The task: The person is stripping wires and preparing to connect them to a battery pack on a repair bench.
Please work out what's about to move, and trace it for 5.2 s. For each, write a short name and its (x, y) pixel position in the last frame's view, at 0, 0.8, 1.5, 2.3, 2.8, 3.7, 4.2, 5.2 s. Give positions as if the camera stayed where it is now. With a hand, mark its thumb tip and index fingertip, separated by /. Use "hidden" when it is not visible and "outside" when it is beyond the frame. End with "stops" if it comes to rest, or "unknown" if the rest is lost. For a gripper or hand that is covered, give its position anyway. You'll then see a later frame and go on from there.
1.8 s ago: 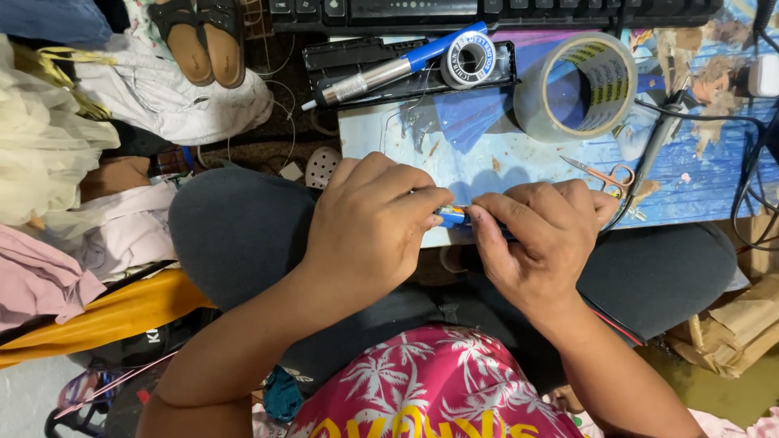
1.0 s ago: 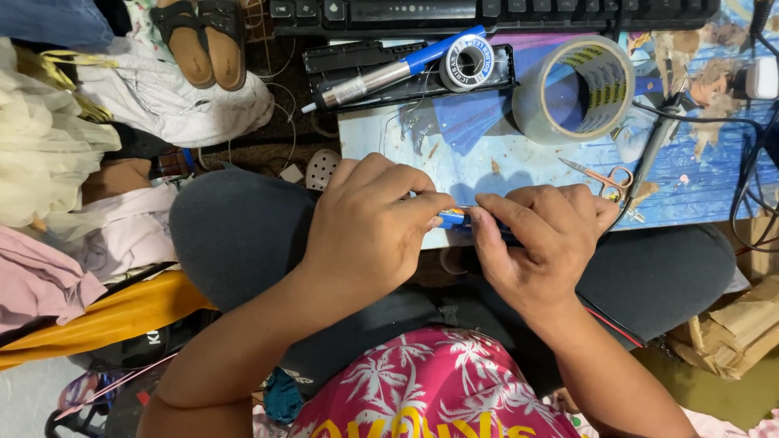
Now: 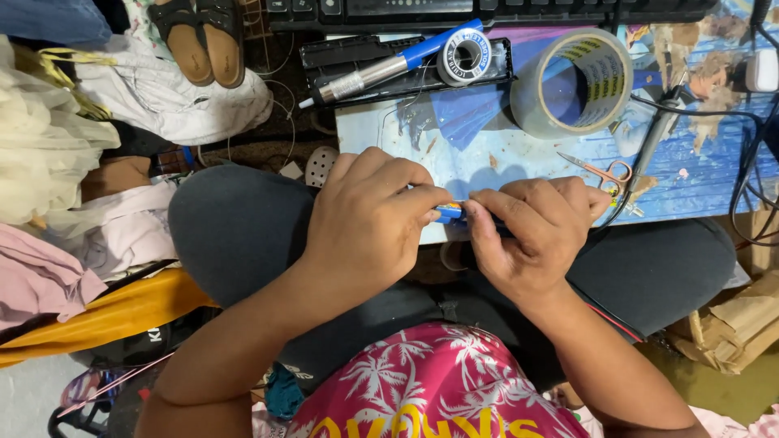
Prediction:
left hand: (433, 200)/(447, 202) (426, 205)/(449, 201) (432, 213)/(446, 196) (441, 213)/(436, 196) (444, 217)/(437, 204) (444, 213)/(436, 211) (437, 221)/(434, 212) (439, 209)/(435, 205)
right hand: (473, 199)/(471, 200) (576, 186)/(562, 164) (590, 169)/(587, 163) (585, 171)/(589, 159) (582, 165)/(585, 139) (586, 131)/(609, 133) (586, 126)/(589, 129) (596, 183)/(589, 163)

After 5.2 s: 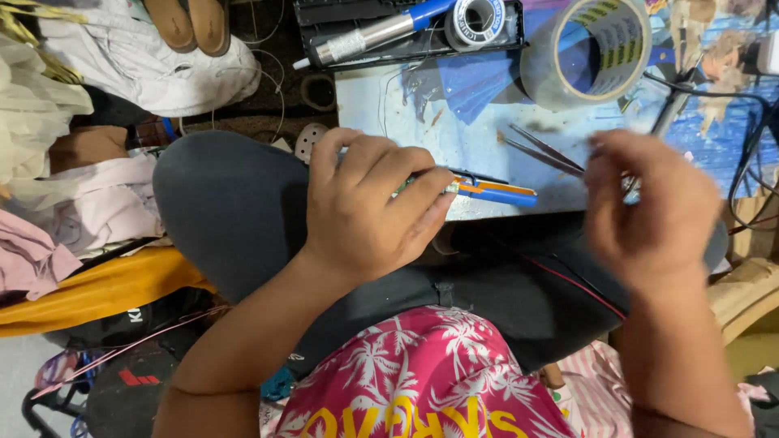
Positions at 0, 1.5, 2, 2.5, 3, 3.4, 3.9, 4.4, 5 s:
blue battery pack: (455, 186) (461, 177) (458, 175) (448, 177) (440, 178) (438, 179) (453, 178) (469, 177) (468, 177)
left hand: (448, 183)/(443, 179) (451, 171)/(449, 171) (450, 172)/(448, 170) (453, 177)/(445, 164) (453, 177)/(442, 165) (448, 179)/(447, 164) (461, 178)/(445, 168) (459, 158)/(456, 158) (451, 158)/(441, 165)
right hand: (607, 161)/(600, 141) (496, 180)/(495, 175) (482, 176)/(486, 172) (521, 167)/(485, 162) (460, 170)/(454, 170) (455, 174)/(452, 170) (483, 147)/(481, 166) (475, 146)/(469, 159) (483, 152)/(458, 158)

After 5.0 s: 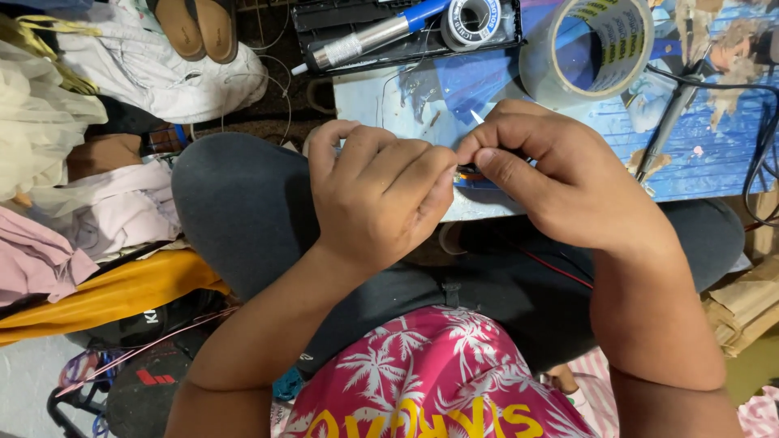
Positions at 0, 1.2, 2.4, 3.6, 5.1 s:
blue battery pack: (464, 178) (450, 156) (428, 152) stops
small metal scissors: (480, 119) (602, 147) (522, 212) (579, 217) (589, 225)
tiny piece of wire: hidden hidden hidden (556, 191) (567, 203)
left hand: (446, 159)/(437, 167) (434, 109)/(429, 110) (526, 158)/(531, 160) (552, 193)/(553, 192) (559, 205)/(572, 198)
right hand: (480, 152)/(456, 159) (596, 165)/(595, 134) (493, 232)/(501, 192) (547, 234)/(555, 212) (561, 247)/(578, 214)

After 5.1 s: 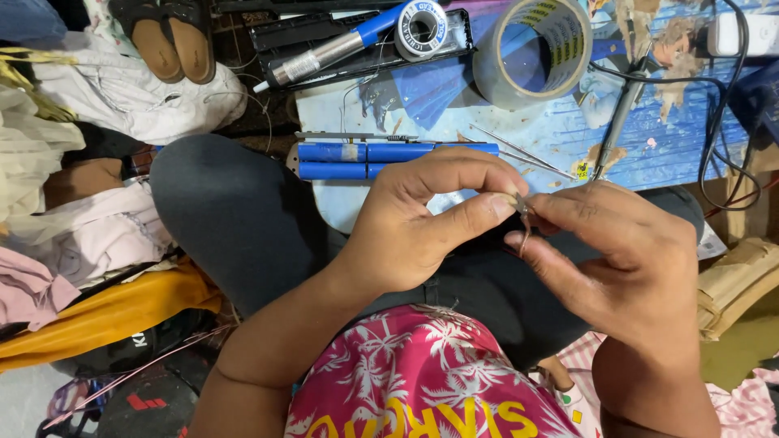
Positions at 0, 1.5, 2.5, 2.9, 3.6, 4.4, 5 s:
small metal scissors: (525, 218) (604, 106) (614, 107) stops
metal tweezers: (526, 156) (526, 156) (542, 182) (544, 191) (535, 159) (570, 149) (582, 159)
tiny piece of wire: (512, 198) (432, 179) (497, 172) (511, 166) (483, 170) (509, 150) (520, 150)
left hand: (506, 201)/(515, 193) (424, 177)/(427, 187) (499, 172)/(500, 183) (509, 172)/(512, 176) (482, 177)/(485, 172) (507, 155)/(505, 150) (531, 154)/(519, 149)
right hand: (517, 242)/(530, 209) (634, 157)/(634, 131) (544, 196)/(518, 174) (548, 181)/(525, 199) (530, 162)/(511, 185) (553, 152)/(529, 176) (563, 161)/(537, 179)

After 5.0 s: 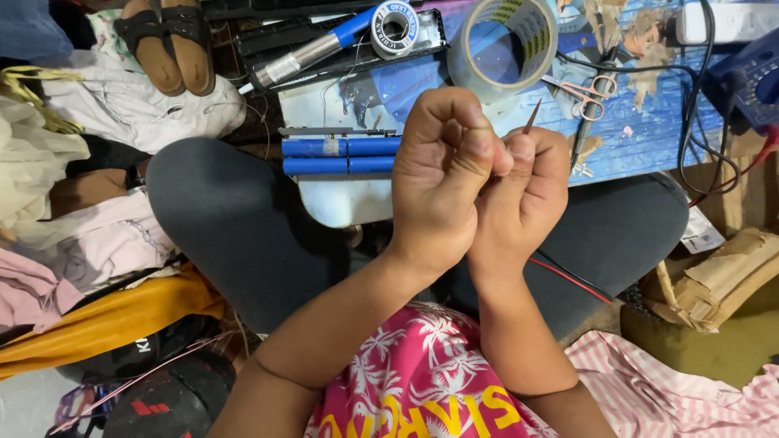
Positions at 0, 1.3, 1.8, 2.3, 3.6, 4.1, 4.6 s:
metal tweezers: (526, 130) (518, 140) (516, 145) (530, 162) (554, 199) (537, 203) (532, 202)
tiny piece of wire: (480, 130) (480, 88) (486, 111) (509, 144) (529, 190) (515, 192) (515, 190)
left hand: (488, 133)/(480, 130) (487, 98)/(487, 92) (489, 117)/(487, 118) (507, 146)/(509, 148) (515, 189)/(520, 185) (506, 189)/(512, 190) (507, 186)/(513, 187)
right hand: (527, 143)/(506, 162) (536, 129)/(521, 139) (527, 145)/(514, 118) (555, 156)/(504, 150) (549, 201)/(556, 183) (544, 199)/(551, 191) (542, 203)/(547, 191)

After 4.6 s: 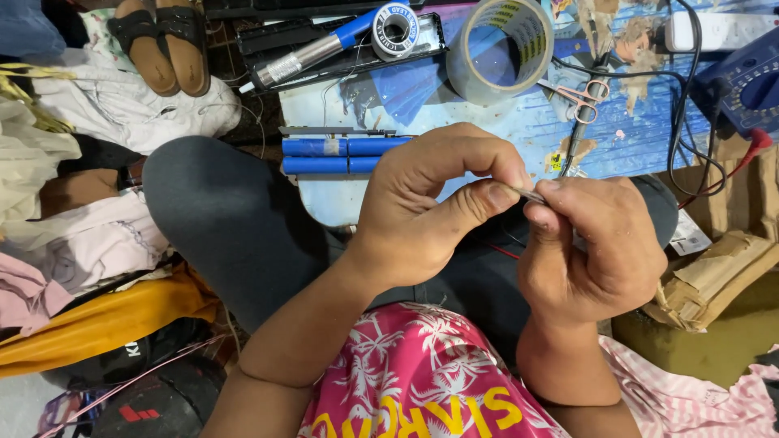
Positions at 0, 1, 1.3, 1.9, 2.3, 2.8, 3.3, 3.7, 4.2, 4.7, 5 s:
metal tweezers: (537, 198) (533, 194) (544, 191) (530, 201) (538, 206) (541, 212) (537, 211) (539, 217) (528, 202) (517, 188) (512, 190)
tiny piece of wire: (517, 189) (526, 186) (533, 180) (512, 192) (517, 196) (520, 203) (521, 204) (531, 213) (517, 195) (505, 178) (499, 182)
left hand: (510, 185)/(516, 185) (514, 178)/(519, 183) (525, 183)/(529, 173) (503, 184)/(509, 188) (507, 188)/(513, 191) (517, 199)/(524, 199) (520, 203)/(525, 203) (524, 217)/(536, 201) (514, 186)/(502, 187) (500, 178)/(506, 169) (486, 180)/(495, 178)
right hand: (542, 202)/(547, 191) (540, 196)/(534, 194) (548, 197)/(546, 190) (535, 208)/(535, 191) (544, 215)/(550, 193) (546, 218)/(552, 202) (549, 209)/(552, 205) (558, 210)/(552, 210) (529, 193)/(520, 189) (526, 198)/(527, 189) (518, 198)/(521, 186)

